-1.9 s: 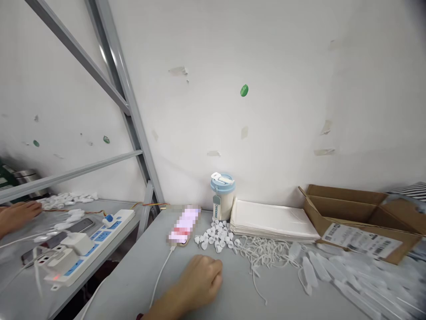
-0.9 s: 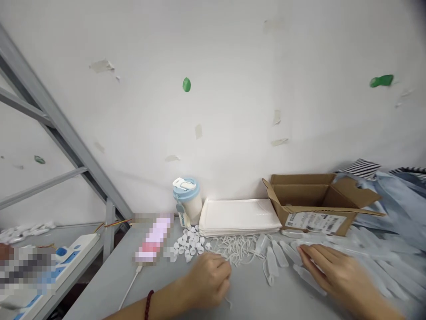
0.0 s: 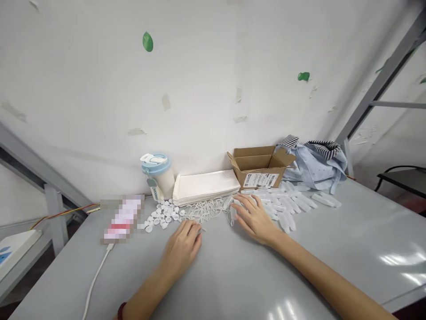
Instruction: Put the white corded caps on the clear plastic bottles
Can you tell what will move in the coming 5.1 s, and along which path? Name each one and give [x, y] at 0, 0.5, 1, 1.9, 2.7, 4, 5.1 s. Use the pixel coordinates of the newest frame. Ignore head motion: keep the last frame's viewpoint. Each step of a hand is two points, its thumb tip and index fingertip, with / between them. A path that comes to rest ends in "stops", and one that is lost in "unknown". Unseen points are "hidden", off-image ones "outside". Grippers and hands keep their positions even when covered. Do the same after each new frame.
clear plastic bottle: [234, 214] [231, 213] [244, 209] [236, 220] [236, 217] [238, 216] [181, 256]
white corded cap: [202, 229] [216, 225] [229, 221] [229, 214] [231, 210] [235, 209] [184, 235]
left hand: [197, 232]/[203, 231] [198, 227]/[203, 230] [222, 223]/[225, 223] [225, 217]/[233, 214] [225, 217]/[235, 210] [234, 226]/[239, 212] [178, 266]/[186, 241]
right hand: [236, 215]/[231, 208] [237, 217]/[230, 218] [242, 207]/[238, 210] [237, 225]/[231, 216] [238, 222]/[231, 210] [238, 217]/[233, 210] [232, 223]/[232, 235]

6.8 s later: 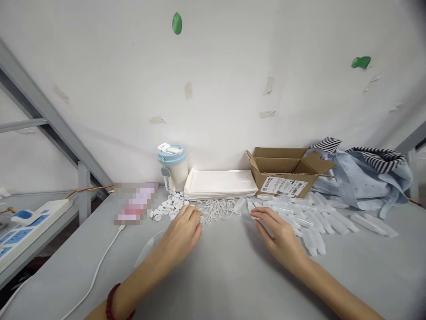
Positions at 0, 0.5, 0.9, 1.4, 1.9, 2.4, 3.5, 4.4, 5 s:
clear plastic bottle: [252, 209] [252, 209] [251, 225] [236, 247] [235, 245] [234, 248] [234, 258] [238, 255] [237, 253]
white corded cap: hidden [204, 224] [219, 229] [225, 236] [224, 236] [223, 241] [225, 242] [224, 240] [222, 237]
left hand: [197, 222]/[205, 219] [203, 231]/[209, 219] [204, 235]/[213, 226] [216, 242]/[219, 243] [219, 235]/[220, 236] [220, 237]/[220, 237] [227, 241]/[230, 258] [233, 250]/[233, 265] [229, 250]/[230, 257]
right hand: [256, 220]/[247, 217] [244, 237]/[246, 216] [253, 227]/[247, 229] [240, 257]/[234, 244] [241, 254]/[233, 240] [239, 257]/[231, 244] [236, 269]/[220, 249] [238, 265]/[224, 243] [234, 259]/[224, 243]

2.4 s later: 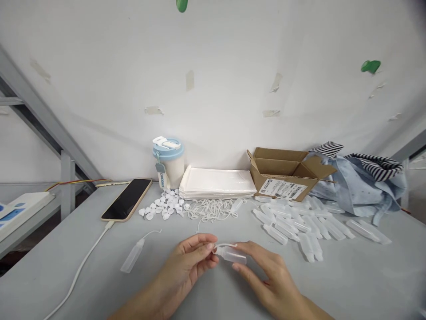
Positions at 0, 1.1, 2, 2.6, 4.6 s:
clear plastic bottle: [232, 255] [231, 266] [236, 263] [235, 260] [135, 262]
white corded cap: [220, 246] [222, 248] [220, 245] [218, 241] [150, 237]
left hand: [217, 243]/[217, 241] [225, 247]/[226, 264] [231, 257]/[230, 272] [225, 256]/[226, 263] [126, 284]/[150, 241]
right hand: [237, 264]/[229, 250] [232, 277]/[217, 255] [235, 273]/[221, 249] [231, 266]/[221, 248] unknown

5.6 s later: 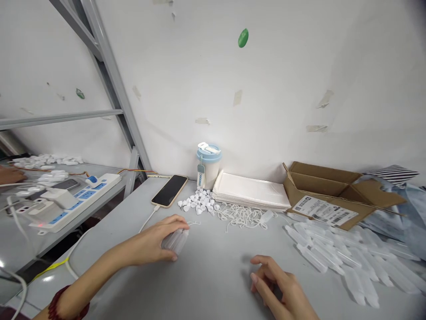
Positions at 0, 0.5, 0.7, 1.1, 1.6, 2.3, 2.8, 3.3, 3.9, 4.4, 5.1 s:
clear plastic bottle: [180, 242] [180, 242] [180, 242] [185, 241] [188, 243] stops
clear plastic bottle: [311, 258] [311, 258] [311, 258] [311, 258] [311, 258] [300, 246] [304, 260] [289, 257] [267, 269] [267, 272] [272, 273]
white corded cap: hidden hidden hidden hidden hidden [214, 213] [226, 219] [245, 242] [251, 245] [251, 246] [255, 250]
left hand: [175, 258]/[190, 231] [173, 260]/[192, 229] [176, 257]/[194, 231] [184, 258]/[196, 233] [206, 219]/[210, 212] [211, 214]/[212, 221] [225, 218]/[224, 223] [240, 246]/[239, 254] [254, 261]/[256, 264] [253, 259]/[261, 267] [253, 264]/[259, 270]
right hand: [254, 271]/[248, 268] [252, 273]/[247, 270] [252, 272]/[246, 269] [252, 273]/[247, 278] [263, 263]/[258, 268] [306, 254]/[290, 236] [307, 262]/[301, 256] [294, 262]/[284, 256] [266, 277]/[258, 274] [264, 279]/[254, 269] [267, 280]/[257, 258]

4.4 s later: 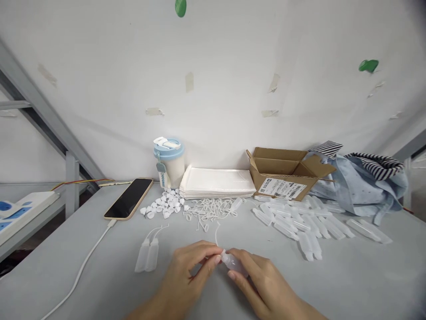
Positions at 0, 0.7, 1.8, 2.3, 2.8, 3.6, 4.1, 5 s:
clear plastic bottle: [234, 263] [237, 264] [237, 265] [238, 263] [239, 266] [239, 266] [229, 271] [163, 248]
white corded cap: [218, 241] [221, 244] [224, 240] [225, 241] [226, 246] [233, 243] [229, 243] [170, 225]
left hand: [219, 254]/[228, 259] [219, 259]/[226, 264] [218, 272]/[232, 261] [216, 270]/[232, 260] [217, 268]/[232, 266] [238, 293]/[241, 264] [222, 281]/[232, 253] [156, 263]/[170, 242]
right hand: [232, 271]/[223, 263] [235, 271]/[224, 251] [233, 271]/[228, 252] [233, 269]/[226, 255] [236, 273]/[227, 257] [228, 266]/[233, 259] [226, 279]/[224, 262] [242, 254]/[236, 241]

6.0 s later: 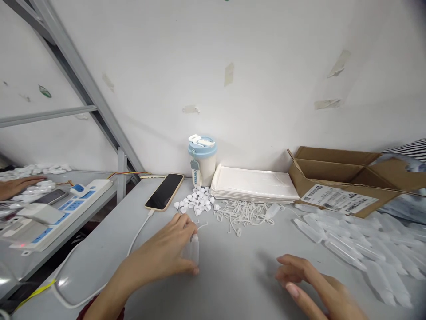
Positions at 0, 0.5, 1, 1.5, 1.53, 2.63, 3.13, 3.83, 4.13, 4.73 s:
left hand: [195, 271]/[196, 244] [178, 267]/[194, 243] [175, 267]/[191, 239] [172, 266]/[194, 245] [171, 266]/[195, 244] [191, 278]/[199, 238] [186, 270]/[199, 244] [216, 234]/[215, 220] [245, 277]/[245, 248] [233, 248]/[230, 215]

